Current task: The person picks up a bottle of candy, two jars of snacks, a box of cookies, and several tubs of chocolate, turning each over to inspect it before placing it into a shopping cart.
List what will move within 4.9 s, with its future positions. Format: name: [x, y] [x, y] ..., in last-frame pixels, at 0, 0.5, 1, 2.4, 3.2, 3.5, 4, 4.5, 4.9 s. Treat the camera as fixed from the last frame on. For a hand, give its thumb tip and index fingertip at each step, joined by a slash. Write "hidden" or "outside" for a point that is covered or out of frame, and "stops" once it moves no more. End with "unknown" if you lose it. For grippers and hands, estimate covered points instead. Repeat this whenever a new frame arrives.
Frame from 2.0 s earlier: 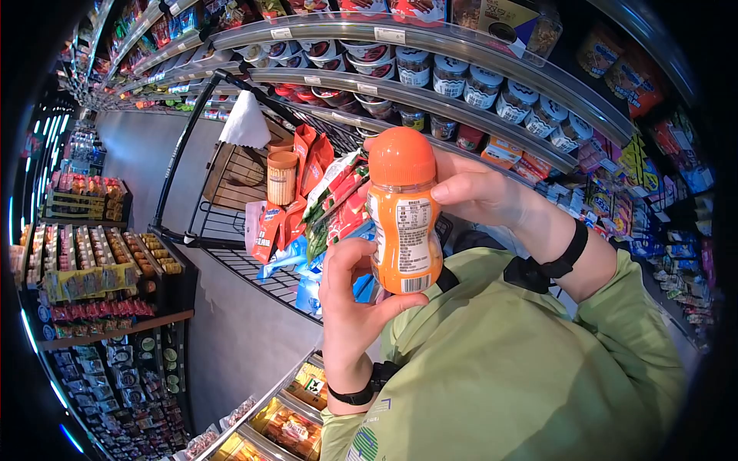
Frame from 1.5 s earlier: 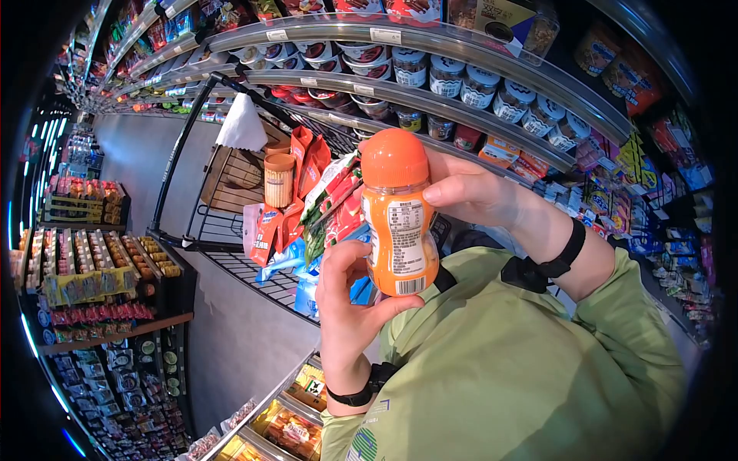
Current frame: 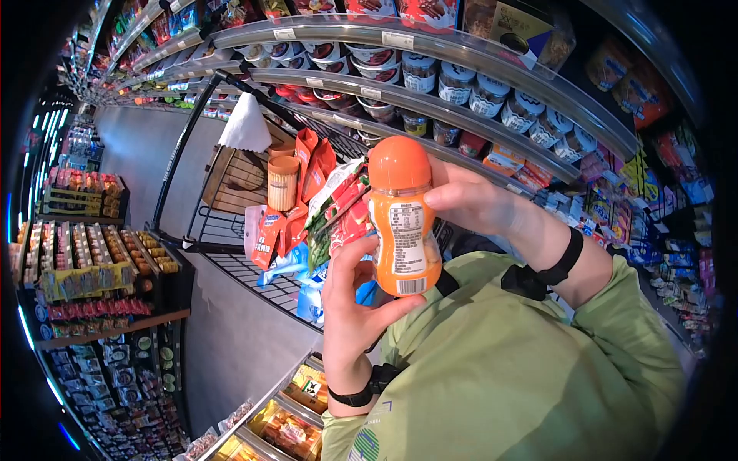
orange candy bottle: [404, 217] [371, 204] [311, 203] [406, 171] [652, 136] [666, 152] [681, 146] [673, 164] [680, 171]
left hand: [424, 299]/[375, 243] [374, 270]/[355, 211] [304, 246]/[321, 200] [423, 233]/[393, 192] [671, 198]/[626, 146] [681, 206]/[642, 155] [690, 201]/[662, 150] [678, 209]/[660, 172] [672, 200]/[673, 177]
right hand: [429, 199]/[374, 167] [366, 152]/[360, 157] [306, 175]/[302, 168] [418, 161]/[394, 132] [674, 152]/[649, 107] [681, 170]/[662, 120] [696, 164]/[674, 115] [689, 171]/[664, 131] [697, 189]/[678, 137]

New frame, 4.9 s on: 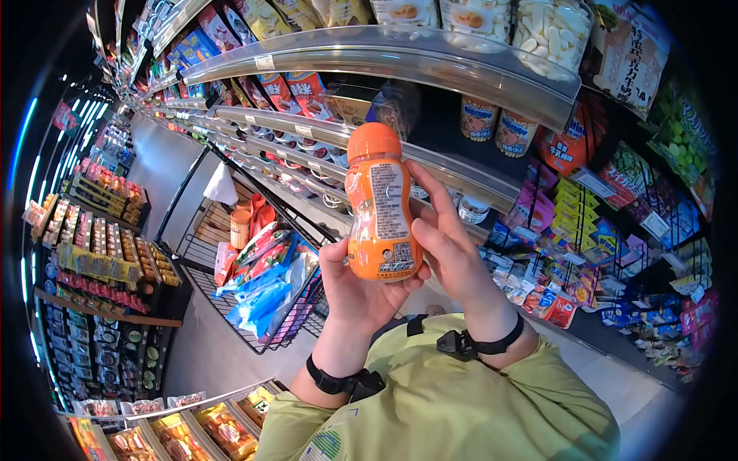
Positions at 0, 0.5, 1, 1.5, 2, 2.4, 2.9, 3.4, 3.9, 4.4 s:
orange candy bottle: [379, 204] [383, 202] [380, 212] [379, 220] [389, 234] [420, 218] [416, 218] [417, 213] [418, 208] [415, 205]
left hand: [333, 236]/[402, 213] [335, 234]/[406, 212] [329, 245]/[398, 217] [329, 254]/[398, 224] [330, 229]/[387, 216] [304, 253]/[329, 194] [380, 269]/[338, 195] [377, 256]/[344, 194] [373, 248]/[349, 188] [373, 246]/[350, 187]
right hand: [420, 217]/[409, 166] [418, 220]/[411, 162] [418, 234]/[408, 171] [416, 245]/[408, 183] [417, 253]/[427, 178] [436, 259]/[458, 176] [448, 251]/[453, 176] [450, 246]/[456, 179] [449, 238]/[454, 174] [447, 235]/[450, 174]

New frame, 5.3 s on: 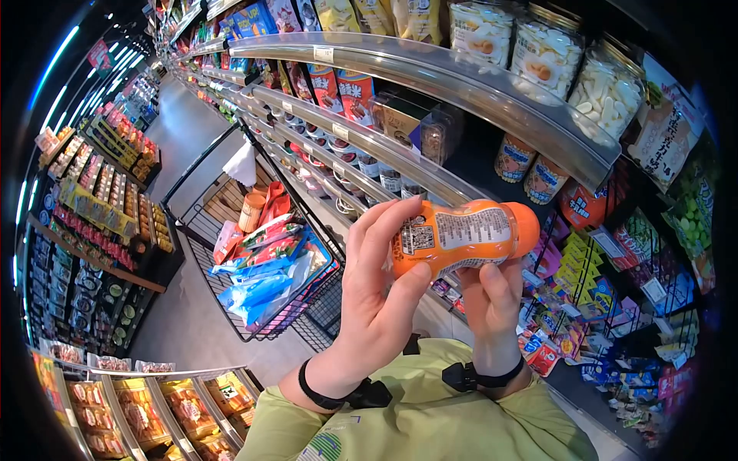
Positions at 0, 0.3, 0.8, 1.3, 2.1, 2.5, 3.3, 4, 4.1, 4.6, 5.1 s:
orange candy bottle: [464, 236] [463, 237] [463, 239] [465, 243] [462, 248] [463, 249] [464, 245] [460, 247] [459, 249] stops

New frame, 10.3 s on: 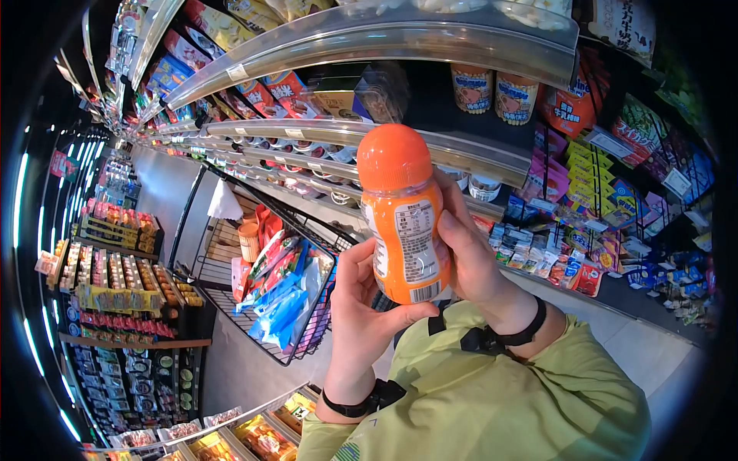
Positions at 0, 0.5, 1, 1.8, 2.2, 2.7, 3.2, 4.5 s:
orange candy bottle: [404, 216] [409, 215] [413, 214] [416, 214] [411, 227] [412, 233] [416, 233] [418, 236]

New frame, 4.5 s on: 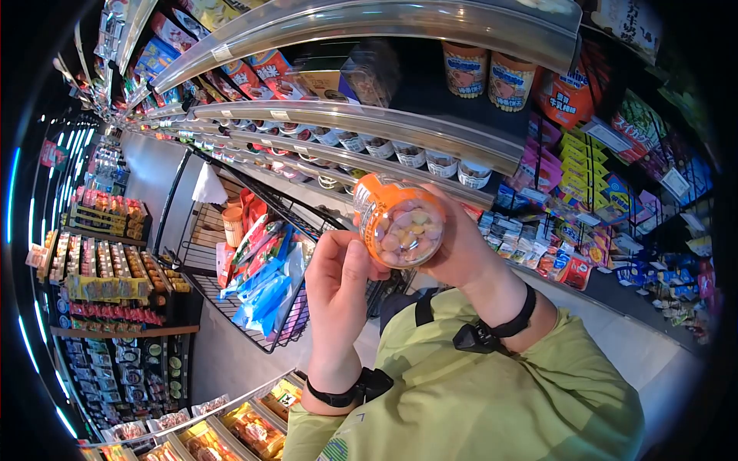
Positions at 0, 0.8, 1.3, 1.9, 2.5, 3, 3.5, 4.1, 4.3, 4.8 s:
orange candy bottle: [400, 221] [380, 239] [351, 240] [362, 242] [369, 224] [364, 223] [359, 227] [361, 226] [348, 208] [321, 191]
left hand: [357, 242]/[365, 243] [404, 292]/[365, 235] [395, 270]/[302, 216] [406, 283]/[310, 226] [377, 288]/[315, 224] [363, 273]/[315, 216] [359, 272]/[309, 219] [367, 274]/[314, 225] [319, 264]/[302, 219] [354, 266]/[294, 191]
right hand: [416, 182]/[376, 191] [407, 187]/[375, 186] [380, 273]/[364, 186] [393, 279]/[369, 189] [408, 272]/[374, 176] [397, 258]/[368, 174] [390, 263]/[364, 183] [387, 268]/[364, 184] [390, 275]/[353, 206] [400, 259]/[353, 221]

